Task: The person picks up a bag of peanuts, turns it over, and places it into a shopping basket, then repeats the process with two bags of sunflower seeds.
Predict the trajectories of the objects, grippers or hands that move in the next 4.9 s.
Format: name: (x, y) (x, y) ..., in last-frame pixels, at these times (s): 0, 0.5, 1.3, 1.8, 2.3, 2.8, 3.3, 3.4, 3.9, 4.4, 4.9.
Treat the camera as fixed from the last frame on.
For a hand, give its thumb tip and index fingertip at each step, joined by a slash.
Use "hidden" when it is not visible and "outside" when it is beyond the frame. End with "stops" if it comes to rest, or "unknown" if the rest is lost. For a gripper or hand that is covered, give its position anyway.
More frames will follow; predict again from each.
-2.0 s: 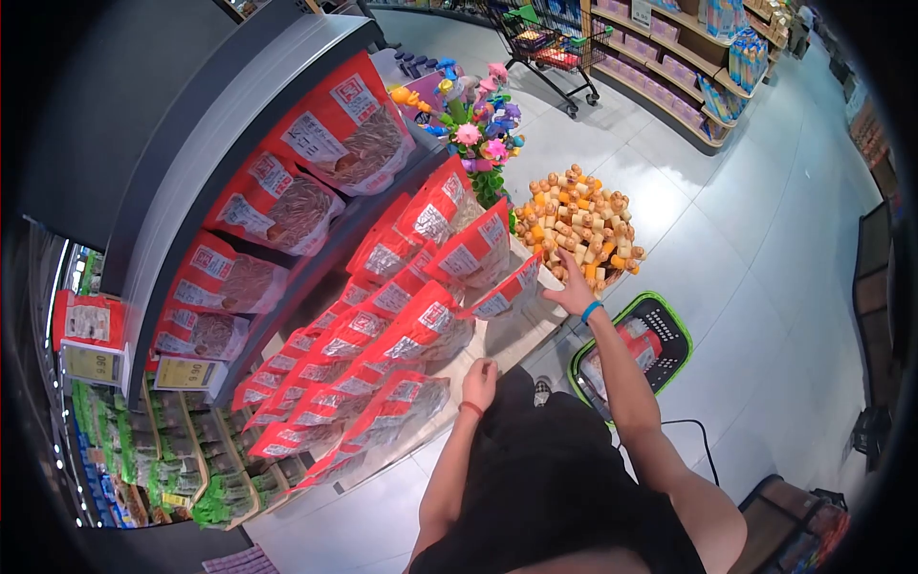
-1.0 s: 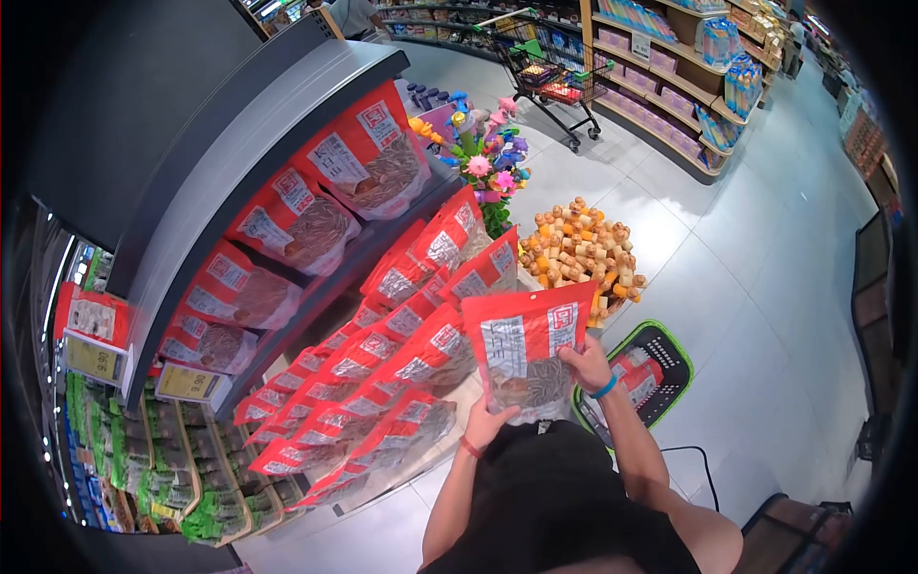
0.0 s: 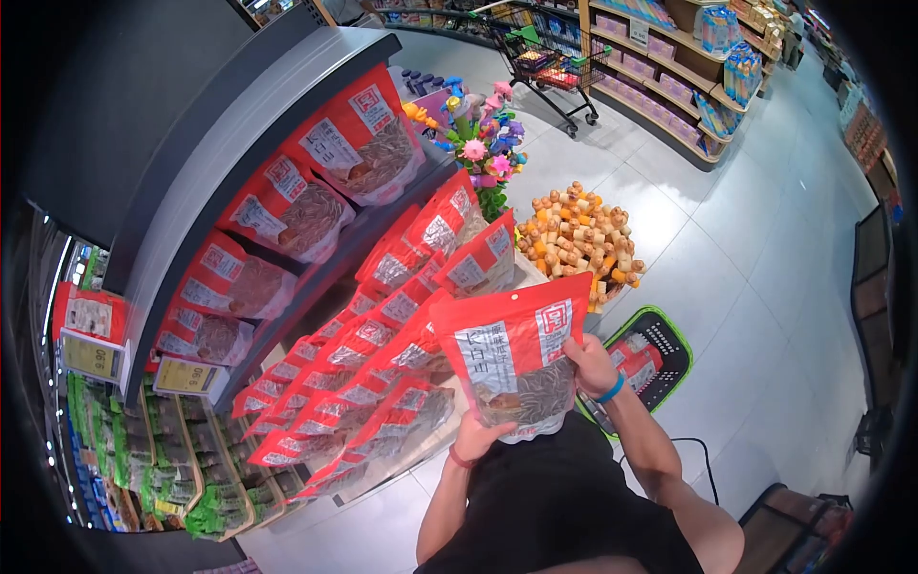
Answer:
red bag of sunflower seeds: (514, 356) (486, 343) (486, 349) (487, 346) (452, 335) (551, 311) (530, 352) (523, 363) (503, 391) (509, 410) (507, 431)
left hand: (515, 425)/(512, 399) (506, 416)/(496, 387) (501, 422)/(489, 392) (492, 415)/(487, 388) (487, 402)/(473, 381) (511, 426)/(480, 399) (447, 403)/(440, 370) (434, 391)/(428, 356) (434, 372)/(443, 355) (465, 416)/(468, 406) (461, 442)/(463, 432)
right hand: (565, 340)/(544, 339) (539, 409)/(528, 373) (541, 420)/(526, 377) (543, 414)/(531, 375) (534, 390)/(552, 339) (564, 365)/(557, 328) (569, 402)/(551, 362) (566, 412)/(547, 369) (553, 411)/(537, 376) (555, 382)/(549, 372) (546, 408)/(539, 400)

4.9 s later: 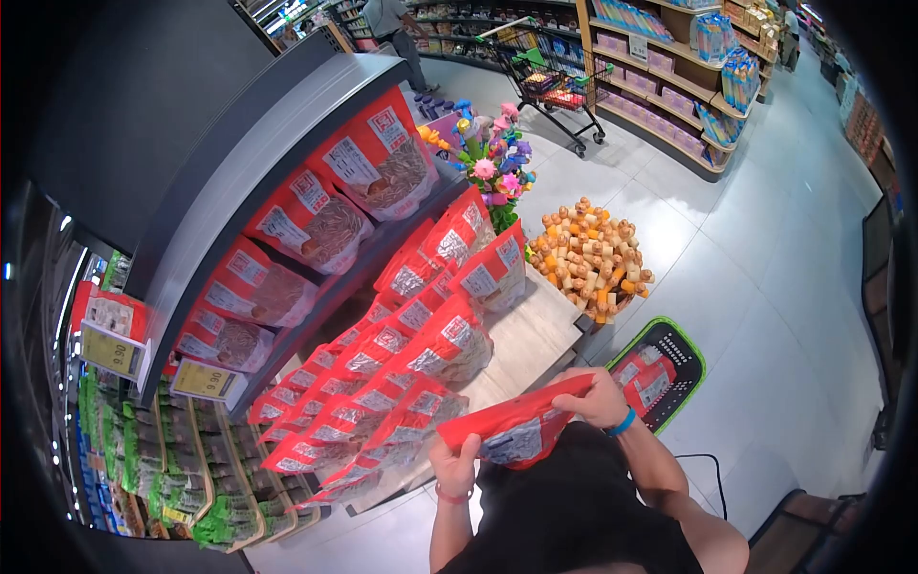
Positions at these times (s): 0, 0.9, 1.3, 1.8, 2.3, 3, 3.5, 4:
red bag of sunflower seeds: (516, 423) (536, 423) (548, 426) (559, 443) (548, 445) (544, 471) (560, 451) (607, 425)
left hand: (472, 434)/(474, 424) (523, 432)/(527, 424) (536, 442)/(544, 434) (551, 464)/(557, 453) (531, 475)/(538, 465) (531, 483)/(540, 476) (567, 450)/(573, 444) (594, 399)/(593, 391)
right hand: (554, 400)/(547, 393) (610, 420)/(608, 417) (618, 447)/(618, 436) (617, 483)/(619, 473) (587, 487)/(591, 474) (588, 497)/(585, 489) (612, 455)/(612, 443) (631, 414)/(621, 402)

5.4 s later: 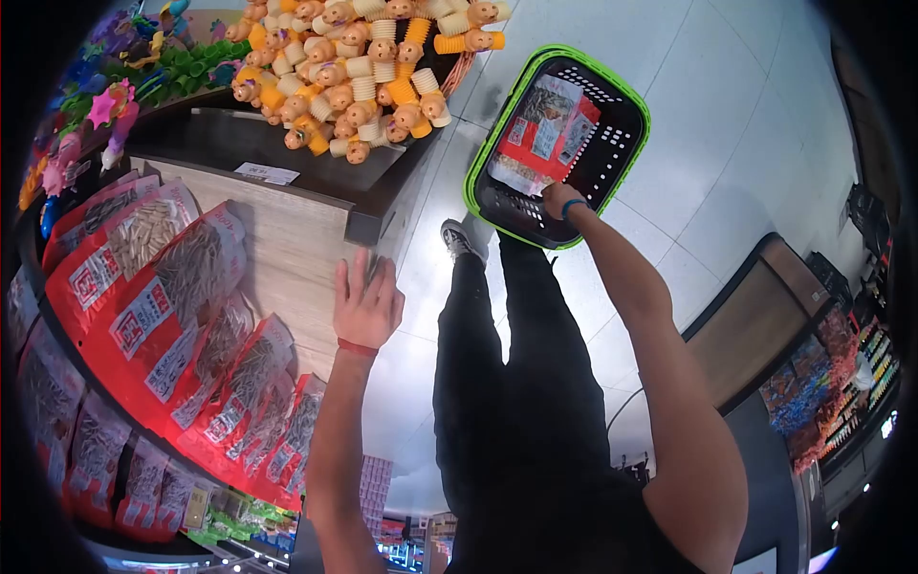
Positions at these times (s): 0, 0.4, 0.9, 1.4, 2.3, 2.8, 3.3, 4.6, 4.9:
red bag of sunflower seeds: (298, 428) (298, 428) (298, 428) (298, 428) (301, 443) (295, 536) (295, 556) (301, 537) (303, 525)
left hand: (389, 289)/(389, 262) (393, 292)/(386, 265) (387, 307)/(378, 290) (354, 431)/(354, 421) (322, 458)/(317, 448) (308, 562)/(291, 547) outside outside/(270, 571) (276, 566)/(268, 558)
right hand: (547, 202)/(548, 203) (534, 224)/(535, 228) (500, 258)/(509, 256) (317, 426)/(318, 420) (278, 505)/(275, 506) outside outside (262, 562)/(262, 550) (262, 550)/(265, 539)

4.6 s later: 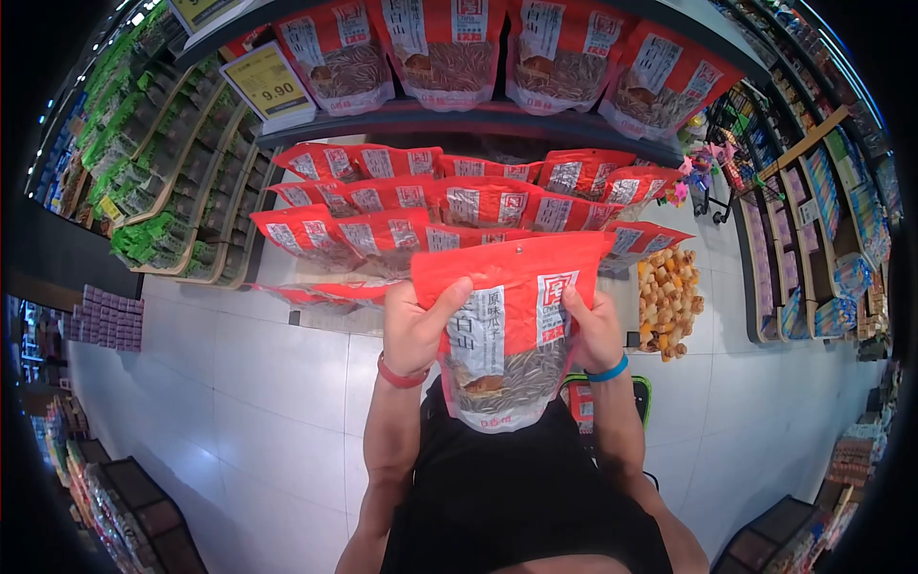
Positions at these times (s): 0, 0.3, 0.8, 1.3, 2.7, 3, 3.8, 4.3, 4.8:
red bag of sunflower seeds: (505, 330) (508, 331) (513, 333) (521, 345) (515, 341) (511, 341) (509, 348) (527, 340) (552, 314)
left hand: (464, 285)/(473, 269) (464, 281)/(478, 270) (470, 283)/(485, 278) (491, 296)/(504, 289) (497, 297)/(500, 274) (494, 301)/(494, 276) (495, 305)/(498, 285) (512, 305)/(513, 281) (555, 311)/(552, 286)
right hand: (569, 289)/(550, 285) (568, 291)/(549, 290) (604, 266)/(608, 247) (528, 278)/(531, 261) (579, 296)/(560, 291) (576, 295)/(558, 293) (572, 305)/(556, 300) (599, 298)/(580, 296) (604, 298)/(609, 267)

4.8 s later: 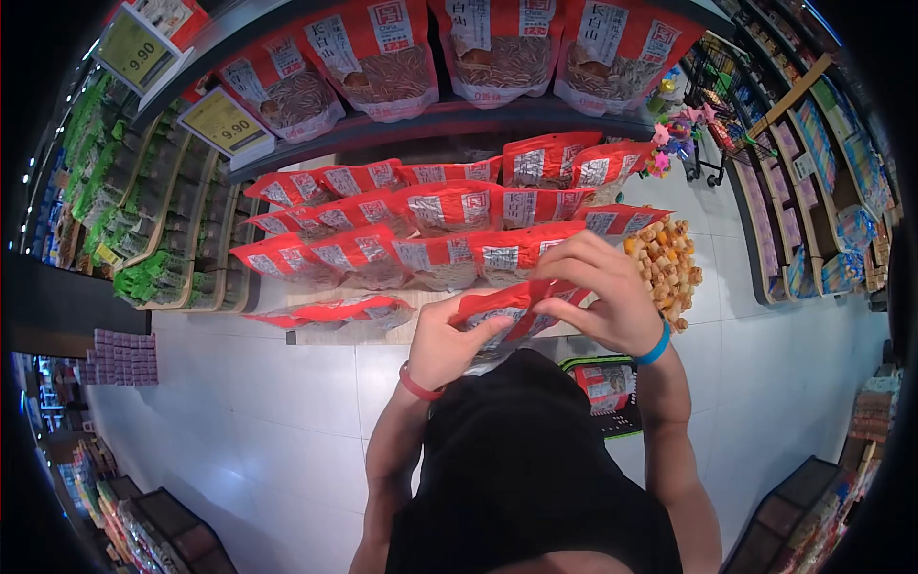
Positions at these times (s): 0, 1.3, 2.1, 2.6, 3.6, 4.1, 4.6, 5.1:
red bag of sunflower seeds: (511, 320) (529, 335) (514, 321) (503, 330) (503, 345) (506, 354) (490, 370) (491, 364)
left hand: (505, 321)/(502, 294) (517, 343)/(522, 334) (513, 325)/(512, 320) (510, 338)/(507, 316) (490, 334)/(493, 323) (495, 346)/(498, 336) (484, 370)/(477, 347) (478, 403)/(465, 350)
right hand: (546, 308)/(545, 275) (540, 342)/(548, 331) (528, 328)/(528, 318) (518, 337)/(519, 328) (506, 337)/(503, 332) (511, 342)/(514, 333) (492, 362)/(504, 348) (475, 348)/(487, 340)

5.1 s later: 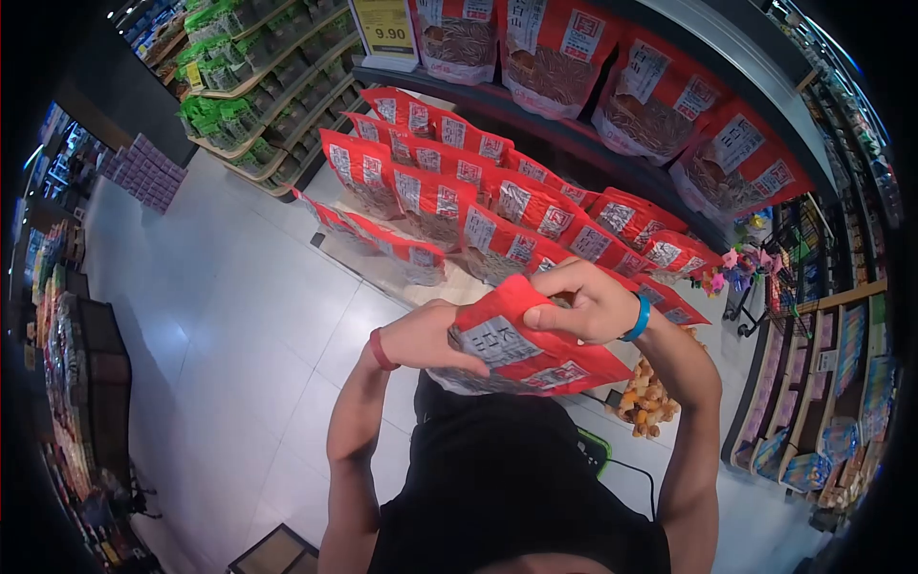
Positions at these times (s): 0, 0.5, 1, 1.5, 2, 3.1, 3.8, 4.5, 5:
red bag of sunflower seeds: (522, 347) (523, 344) (525, 329) (524, 320) (516, 342) (513, 331) (522, 311) (535, 330) (535, 319)
left hand: (483, 379)/(497, 327) (501, 362)/(507, 329) (501, 336)/(508, 308) (504, 334)/(512, 309) (497, 351)/(505, 327) (495, 335)/(504, 312) (504, 274)/(511, 268) (527, 268)/(533, 263) (527, 312)/(539, 288)
right hand: (529, 319)/(537, 321) (535, 313)/(530, 314) (538, 277)/(558, 284) (534, 271)/(531, 265) (517, 299)/(517, 284) (526, 270)/(532, 270) (545, 294)/(559, 299) (559, 296)/(583, 303) (573, 293)/(587, 279)

